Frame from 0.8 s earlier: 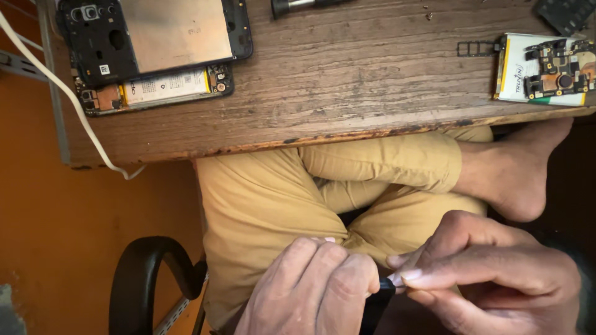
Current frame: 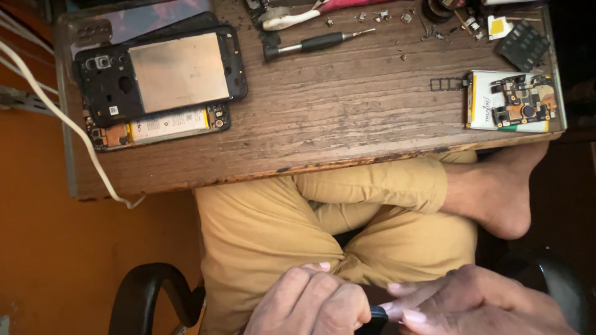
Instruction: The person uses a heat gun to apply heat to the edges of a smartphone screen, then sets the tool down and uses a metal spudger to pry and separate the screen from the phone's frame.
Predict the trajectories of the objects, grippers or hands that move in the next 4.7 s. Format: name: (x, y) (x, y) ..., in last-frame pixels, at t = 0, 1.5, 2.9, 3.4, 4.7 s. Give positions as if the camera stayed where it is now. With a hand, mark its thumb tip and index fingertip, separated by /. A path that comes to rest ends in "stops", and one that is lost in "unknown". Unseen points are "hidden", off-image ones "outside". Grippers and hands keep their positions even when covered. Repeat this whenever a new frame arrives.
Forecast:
black smartphone: (374, 319) (368, 309) (358, 296) (355, 298) (460, 83)
thin metal pry tool: (393, 313) (391, 308) (382, 284) (379, 284) (540, 70)
left hand: (354, 283)/(345, 300) (345, 282)/(338, 290) (338, 270)/(337, 268) (338, 274)/(338, 271) (515, 42)/(505, 1)
right hand: (427, 334)/(416, 314) (419, 319)/(411, 296) (393, 293)/(402, 282) (386, 293)/(395, 280) (551, 103)/(574, 71)

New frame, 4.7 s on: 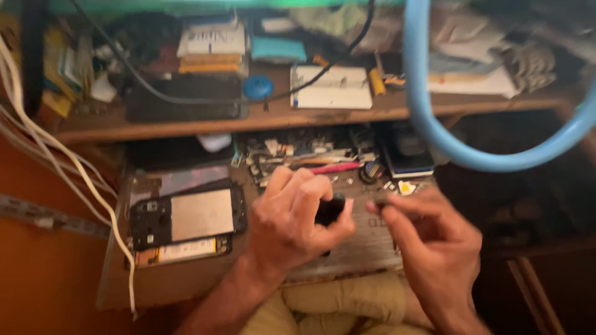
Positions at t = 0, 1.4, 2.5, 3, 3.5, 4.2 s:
black smartphone: (328, 210) (336, 200) (336, 205) stops
thin metal pry tool: (380, 203) (353, 199) (351, 203) (357, 205) (351, 215) (344, 207)
right hand: (390, 217)/(391, 204) (357, 200)/(362, 192) (359, 204)/(360, 194) (361, 205)/(370, 195) (354, 220)/(360, 210) (352, 216)/(353, 196)

